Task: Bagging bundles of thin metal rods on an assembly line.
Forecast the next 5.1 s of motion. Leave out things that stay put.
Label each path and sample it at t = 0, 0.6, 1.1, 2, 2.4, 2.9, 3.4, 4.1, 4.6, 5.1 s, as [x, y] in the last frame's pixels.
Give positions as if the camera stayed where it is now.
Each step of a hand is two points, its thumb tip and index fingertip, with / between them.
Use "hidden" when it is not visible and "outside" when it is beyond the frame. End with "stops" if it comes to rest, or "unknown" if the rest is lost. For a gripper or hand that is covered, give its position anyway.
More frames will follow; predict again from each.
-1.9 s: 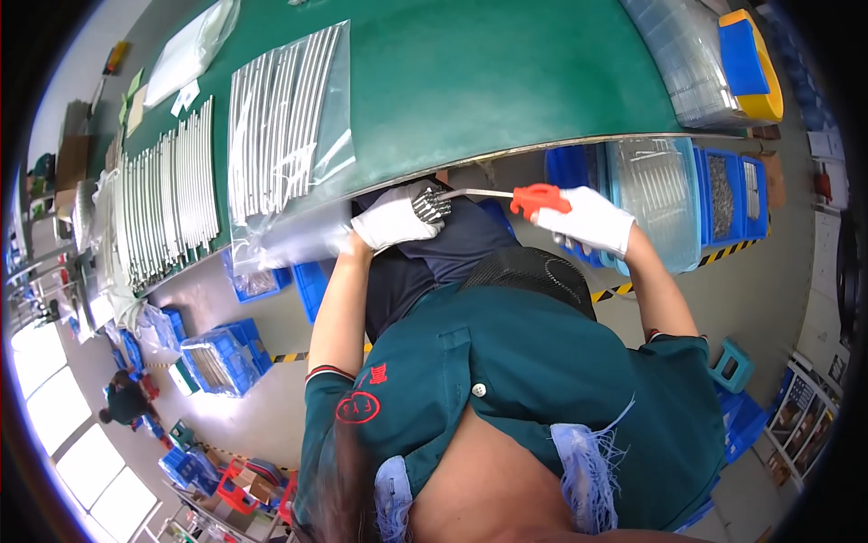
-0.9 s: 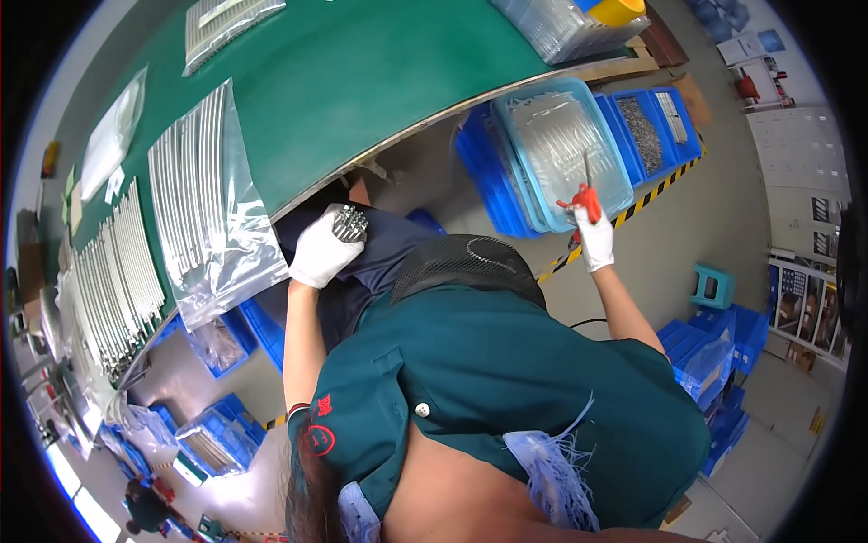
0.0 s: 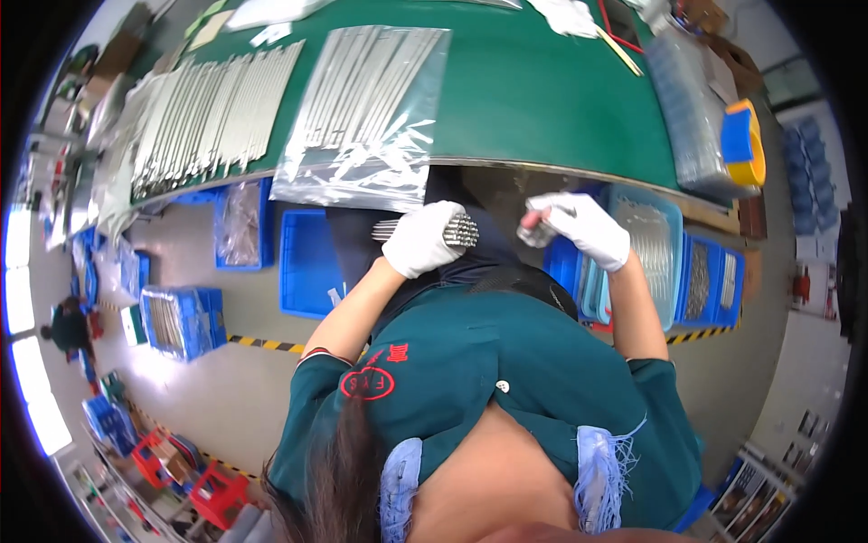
bundle of thin metal rods: [434, 231] [358, 234] [370, 243] [380, 256] [376, 242] [375, 253] [372, 254] [386, 270] [381, 226] [381, 254]
left hand: [464, 238]/[460, 220] [391, 235]/[362, 215] [400, 256]/[367, 222] [409, 271]/[377, 232] [403, 256]/[377, 223] [390, 278]/[382, 234] [386, 279]/[379, 232] [407, 288]/[384, 248] [389, 233]/[365, 215] [382, 284]/[399, 246]
right hand: [539, 217]/[523, 221] [377, 224]/[359, 198] [380, 264]/[350, 225] [384, 275]/[350, 239] [380, 264]/[364, 223] [380, 279]/[361, 236] [375, 278]/[353, 235] [392, 293]/[355, 246] [373, 254]/[378, 207] [381, 279]/[367, 236]

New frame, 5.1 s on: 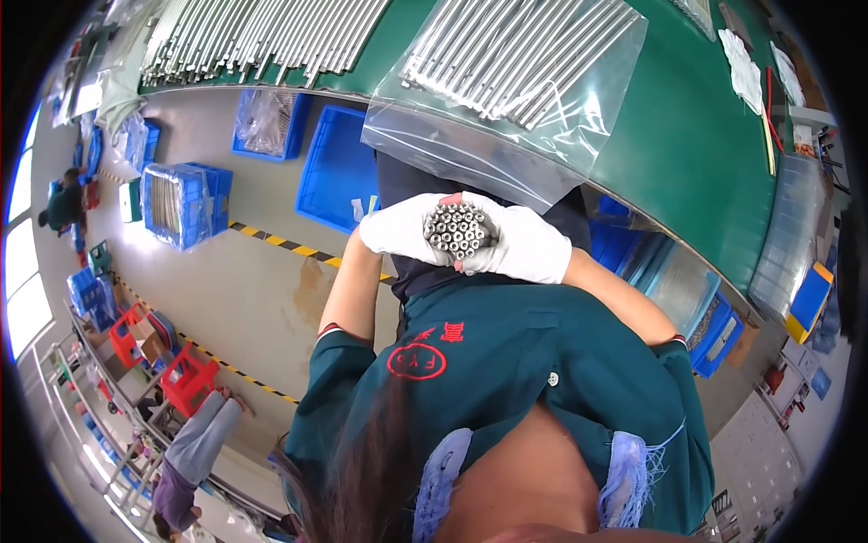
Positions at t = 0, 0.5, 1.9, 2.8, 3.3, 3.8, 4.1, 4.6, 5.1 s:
bundle of thin metal rods: [458, 231] [459, 238] [465, 246] [474, 230] [494, 253] [651, 108] [694, 71] [706, 76] [693, 64]
left hand: [449, 265]/[478, 224] [450, 280]/[481, 224] [477, 259]/[464, 225] [467, 239]/[466, 212] [479, 245]/[480, 237] [604, 2]/outside [749, 110]/[741, 58] [676, 133]/[683, 67] [660, 121]/[669, 71]
right hand: [454, 267]/[446, 202] [459, 279]/[446, 215] [474, 275]/[451, 214] [494, 266]/[472, 203] [506, 258]/[498, 267] [640, 233]/[610, 112] [596, 111]/[654, 53] [720, 57]/[749, 26] [697, 49]/[722, 23]

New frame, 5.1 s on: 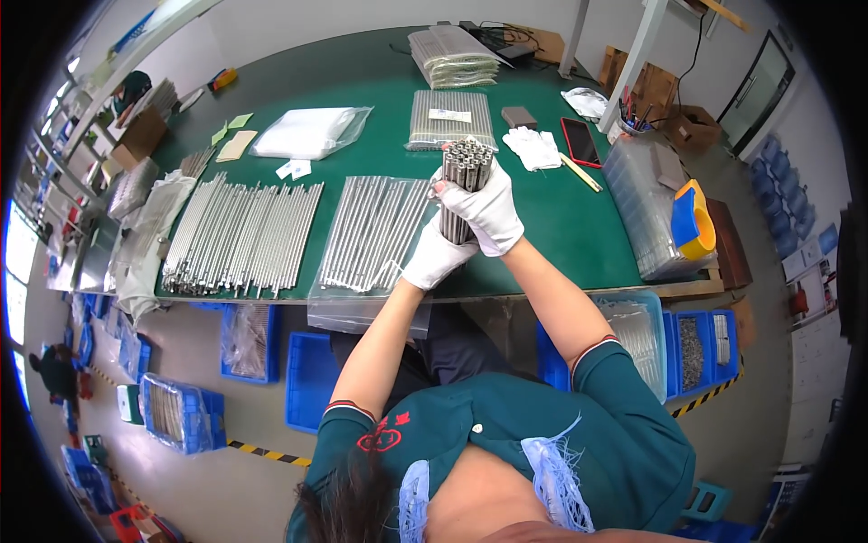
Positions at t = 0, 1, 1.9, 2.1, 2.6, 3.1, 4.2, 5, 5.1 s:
bundle of thin metal rods: [462, 190] [451, 341] stops
red air blow gun: hidden hidden [605, 416] [605, 419] [608, 416] [572, 356] [546, 336] stops
left hand: [482, 237]/[470, 203] [432, 358]/[429, 343] [455, 348]/[456, 328] [456, 347]/[455, 330] [456, 349]/[455, 329] [460, 348]/[464, 333] [460, 359]/[466, 345] stops
right hand: [433, 188]/[444, 157] [468, 311]/[457, 311] [573, 449]/[576, 459] [584, 428]/[593, 428] [594, 422]/[604, 420] [566, 377]/[569, 353] [540, 356]/[536, 347] stops

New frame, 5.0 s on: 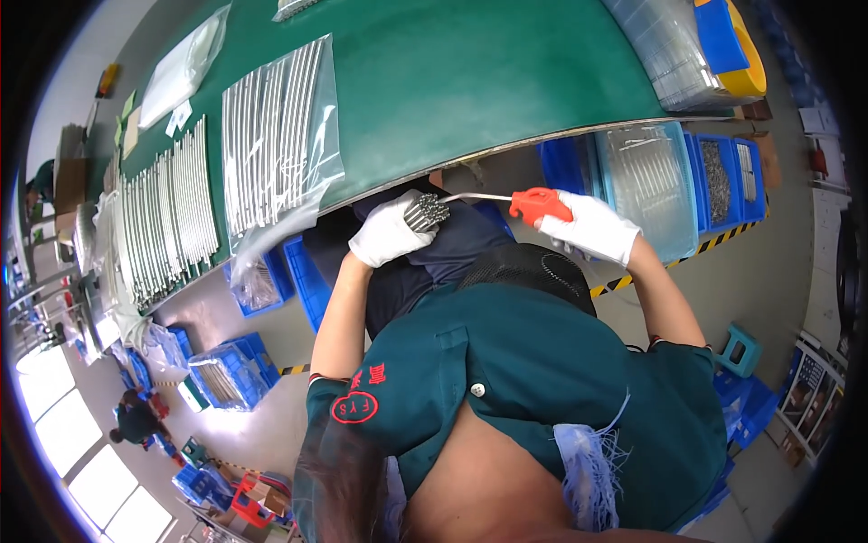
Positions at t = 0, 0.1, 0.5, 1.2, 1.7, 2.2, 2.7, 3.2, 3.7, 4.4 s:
left hand: [432, 233]/[434, 213] [433, 234]/[433, 212] [434, 233]/[432, 209] [434, 231]/[435, 211] [438, 214]/[434, 207] [442, 223]/[434, 203] stops
right hand: [533, 224]/[528, 202] [533, 229]/[528, 207] [539, 229]/[540, 224] [542, 230]/[538, 208] [542, 230]/[538, 206] [540, 227]/[537, 203] [538, 228]/[538, 218] [532, 219]/[528, 200] [529, 219]/[527, 203] [537, 221]/[531, 196]

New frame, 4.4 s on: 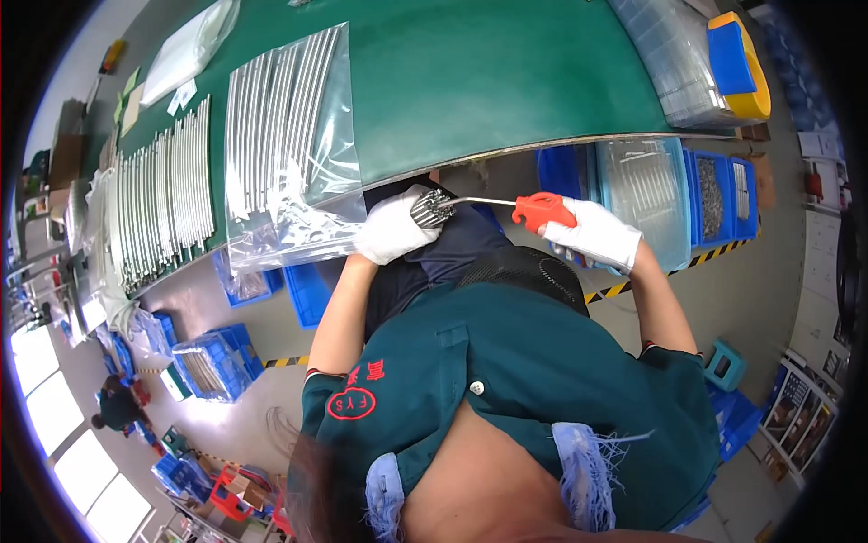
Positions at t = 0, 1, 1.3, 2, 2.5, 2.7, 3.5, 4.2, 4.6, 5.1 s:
bundle of thin metal rods: [429, 210] [426, 211] [424, 209] [421, 212] [407, 229] [403, 235] [424, 221] [407, 234] [366, 269] [344, 257]
red air blow gun: [541, 210] [545, 216] [591, 229] [620, 264] [629, 275] [629, 275] [621, 275] [627, 274] hidden hidden
left hand: [441, 226]/[437, 207] [440, 224]/[433, 198] [435, 219]/[436, 202] [434, 217]/[431, 197] [446, 226]/[437, 207] [442, 227]/[434, 212] [434, 228]/[429, 206] [441, 234]/[432, 214] [393, 274]/[371, 255] [373, 268]/[347, 236]
right hand: [539, 225]/[533, 201] [541, 234]/[538, 219] [583, 242]/[577, 231] [615, 273]/[622, 272] [584, 237]/[583, 248] [588, 276]/[592, 275] [610, 274]/[618, 270] [554, 243]/[553, 243] [368, 243]/[352, 225] [351, 284]/[324, 238]

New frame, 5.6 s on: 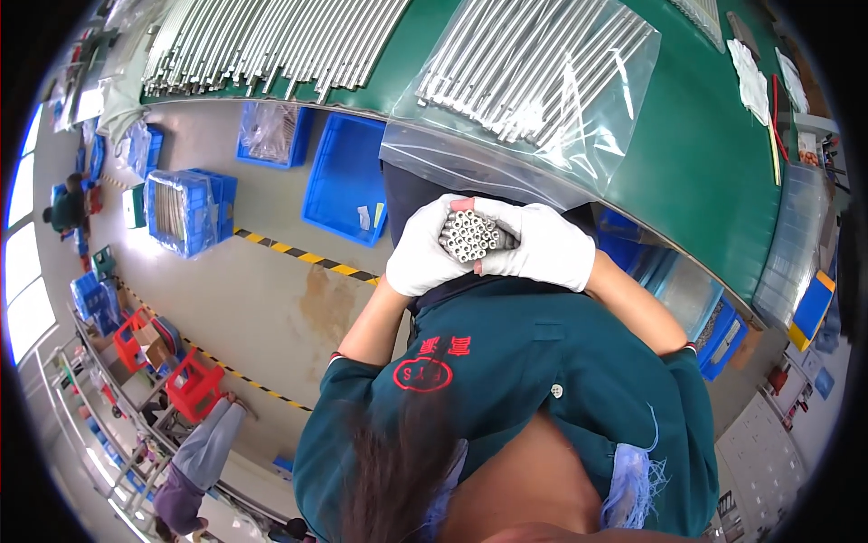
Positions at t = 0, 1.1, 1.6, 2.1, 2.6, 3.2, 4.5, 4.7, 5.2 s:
bundle of thin metal rods: [469, 235] [472, 233] [469, 236] [477, 248] [476, 265] [473, 277] [403, 206] [390, 222] [702, 89]
left hand: [491, 262]/[477, 211] [497, 249]/[457, 200] [476, 270]/[483, 216] [485, 280]/[490, 223] [484, 290]/[484, 240] [483, 290]/[483, 242] [410, 177]/[392, 159] [358, 176]/[357, 160] [746, 146]/[747, 88]
right hand: [477, 269]/[454, 203] [472, 271]/[471, 204] [472, 270]/[464, 205] [481, 280]/[466, 212] [483, 296]/[459, 232] [485, 300]/[454, 248] [534, 248]/[513, 185] [632, 237]/[607, 187] [613, 127]/[657, 74]

